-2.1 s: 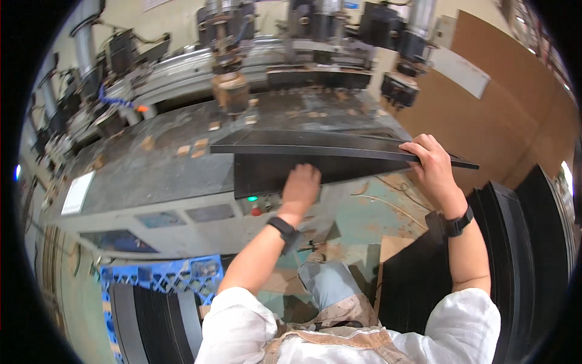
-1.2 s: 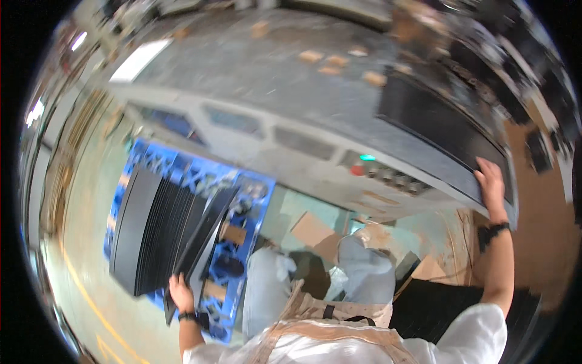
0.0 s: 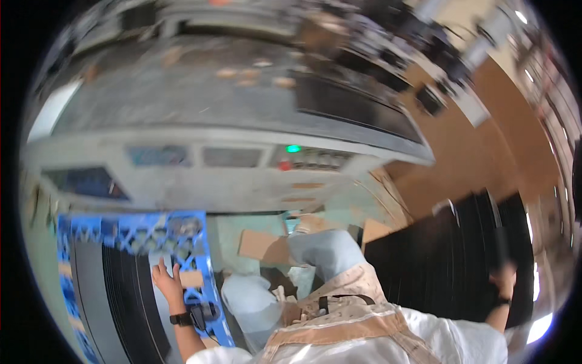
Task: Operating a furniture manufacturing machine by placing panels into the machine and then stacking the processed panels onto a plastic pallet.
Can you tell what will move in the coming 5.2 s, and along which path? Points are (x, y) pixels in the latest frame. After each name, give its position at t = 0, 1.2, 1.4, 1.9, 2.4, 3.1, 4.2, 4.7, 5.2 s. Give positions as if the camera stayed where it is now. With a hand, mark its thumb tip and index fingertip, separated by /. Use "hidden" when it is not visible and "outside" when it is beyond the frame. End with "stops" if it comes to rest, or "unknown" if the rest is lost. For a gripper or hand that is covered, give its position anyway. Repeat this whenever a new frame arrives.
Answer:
black panel: (356, 106) (325, 235) (228, 263) (164, 310) (171, 307) (230, 290) (230, 290) hidden hidden
black panel: (498, 246) (383, 124) (372, 113) (358, 99) (372, 110) (372, 110) (215, 265) (161, 312) (170, 308)
black panel: hidden hidden hidden hidden hidden (498, 238) (367, 112) (352, 100) (372, 115)
left hand: (176, 269)/(161, 258) (296, 271)/(304, 250) (213, 306)/(212, 293) (180, 344)/(169, 337) (187, 336)/(172, 328) (347, 159)/(349, 146) (192, 317)/(188, 304) (178, 348)/(167, 341) (187, 340)/(174, 335)
right hand: (493, 279)/(503, 270) (406, 148)/(406, 136) (394, 139)/(394, 127) (401, 132)/(403, 119) (462, 149)/(465, 138) (496, 267)/(499, 261) (392, 139)/(390, 125) (399, 136)/(395, 122) (447, 160)/(445, 151)

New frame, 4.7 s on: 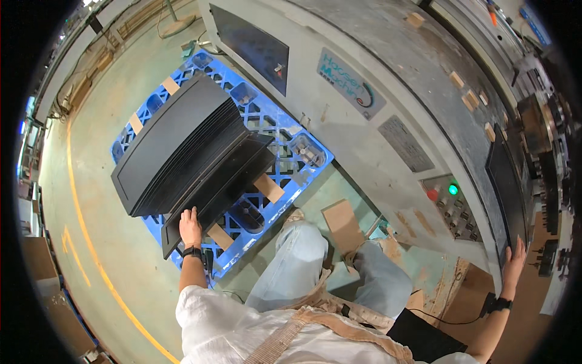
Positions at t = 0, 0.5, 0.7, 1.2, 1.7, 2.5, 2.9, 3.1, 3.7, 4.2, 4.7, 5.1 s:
black panel: (216, 187) (224, 190) (231, 187) (237, 177) (244, 166) (244, 166) hidden hidden hidden hidden hidden hidden
black panel: (509, 187) (511, 214) (511, 214) (511, 214) (497, 246) (260, 190) (217, 190) (219, 187) (232, 180) (377, 328) stops
black panel: hidden hidden hidden outside (523, 284) (505, 199) (509, 196) (512, 201) (509, 210) (509, 210) (476, 253) (357, 235)
black panel: hidden hidden hidden hidden hidden hidden hidden hidden outside outside (500, 231) (492, 203)
left hand: (195, 219)/(194, 207) (209, 221)/(203, 208) (212, 216)/(206, 206) (463, 212)/(477, 195) (482, 250)/(490, 244) (213, 221)/(216, 209) (195, 222)/(194, 209) (202, 219)/(200, 204) (235, 197)/(231, 184) (495, 232)/(507, 214) (459, 272)/(477, 266) (307, 235)/(320, 229)
right hand: (511, 251)/(519, 238) (514, 307)/(520, 299) unknown

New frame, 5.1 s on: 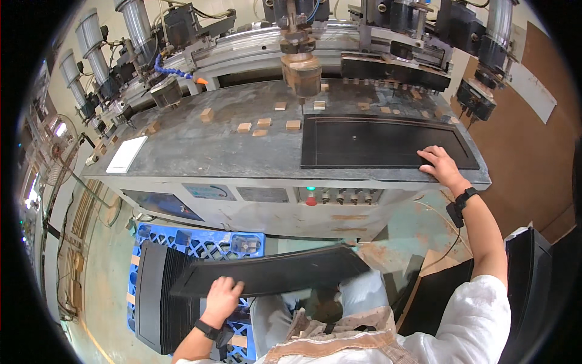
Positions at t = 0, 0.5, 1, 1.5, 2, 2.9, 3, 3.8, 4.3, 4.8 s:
black panel: (271, 273) (205, 300) (211, 307) (205, 300) (209, 267) (209, 267) (209, 267) hidden hidden hidden
black panel: (389, 143) (393, 121) (405, 125) (391, 129) (376, 138) (246, 261) (219, 275) (188, 304) (200, 277) (200, 277)
black panel: hidden hidden hidden (532, 293) (511, 248) (388, 137) (389, 134) (394, 122) (397, 127) (376, 137)
black panel: hidden hidden hidden hidden hidden hidden hidden hidden (533, 314) (505, 271)
left hand: (237, 294)/(241, 286) (205, 333)/(199, 326) (217, 333)/(207, 323) (215, 300)/(205, 293) (376, 165)/(365, 140) (221, 293)/(222, 284) (206, 312)/(204, 304) (214, 331)/(206, 321) (213, 301)/(202, 294) (369, 170)/(364, 146)
right hand: (423, 170)/(421, 153) (429, 154)/(425, 139) (455, 170)/(458, 155) (522, 328)/(538, 318) (509, 305)/(518, 286) (409, 163)/(406, 147) (408, 160)/(405, 145) (446, 173)/(441, 154) (506, 346)/(525, 338) (499, 318)/(508, 302)

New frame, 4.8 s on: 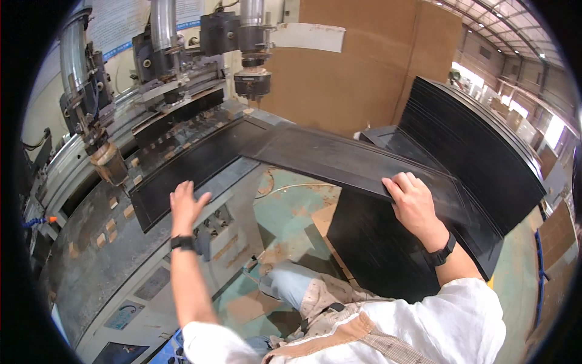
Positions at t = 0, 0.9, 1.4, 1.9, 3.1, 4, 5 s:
black panel: (200, 168) (220, 322) outside outside outside outside hidden
black panel: (364, 168) (198, 164) (180, 176) (189, 176) (175, 183) outside outside
black panel: hidden hidden hidden hidden (290, 142) (204, 163) (210, 145)
left hand: (207, 196)/(191, 182) (218, 356)/(214, 349) outside outside (228, 189)/(209, 180) outside outside
right hand: (399, 195)/(392, 181) (245, 165)/(235, 154) (240, 155)/(230, 145) (272, 159)/(267, 148) (350, 147)/(335, 134) (231, 162)/(222, 154) (435, 195)/(443, 175)

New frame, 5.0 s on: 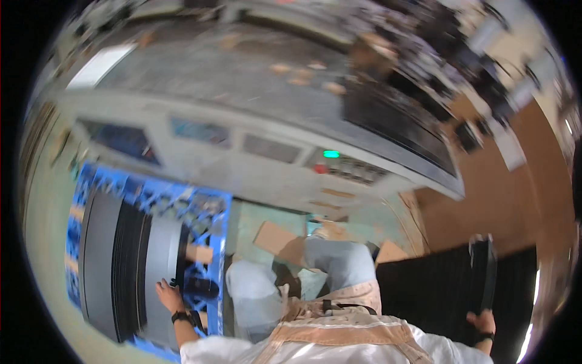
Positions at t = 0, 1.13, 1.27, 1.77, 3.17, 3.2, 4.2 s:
black panel: (164, 273) (320, 317) (320, 317) (320, 317) hidden hidden hidden
black panel: (400, 123) (325, 232) (286, 246) (164, 279) hidden hidden (172, 251)
black panel: (485, 287) (436, 152) (420, 145) (395, 122) (411, 136) (411, 137) (197, 268)
black panel: hidden hidden hidden hidden (473, 257) (472, 247) (390, 128)
left hand: (176, 287)/(162, 277) (306, 258)/(322, 241) (248, 274)/(260, 258) (166, 326)/(157, 317) (387, 151)/(386, 128) (389, 154)/(387, 131) (176, 319)/(170, 307)
right hand: (473, 315)/(486, 310) (433, 176)/(435, 163) (418, 171)/(421, 157) (418, 154)/(417, 140) (475, 297)/(483, 284) (480, 289)/(487, 275) (418, 160)/(419, 147)

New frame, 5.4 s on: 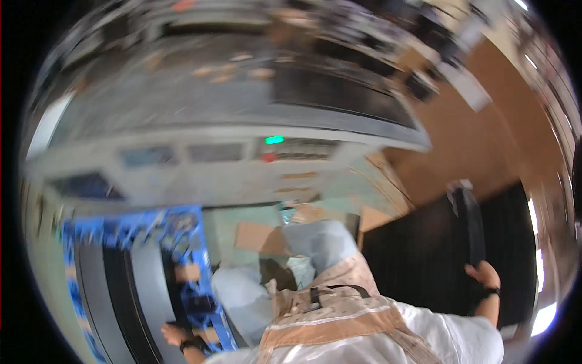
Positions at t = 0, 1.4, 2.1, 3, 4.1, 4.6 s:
black panel: (156, 296) (189, 336) hidden hidden hidden hidden
black panel: (344, 94) (243, 253) (148, 320) (155, 314) stops
black panel: (475, 241) (346, 112) (324, 95) (335, 99) (274, 229) (165, 323)
black panel: hidden hidden hidden (465, 242) (357, 112) (320, 94)
left hand: (179, 329)/(164, 326) (207, 294)/(206, 278) (171, 363)/(159, 358) (170, 246)/(155, 232) (232, 278)/(237, 257) outside
right hand: (466, 271)/(477, 269) (370, 139)/(369, 122) (368, 120)/(369, 106) (456, 257)/(463, 255) (378, 134)/(375, 120) (355, 119)/(351, 106)

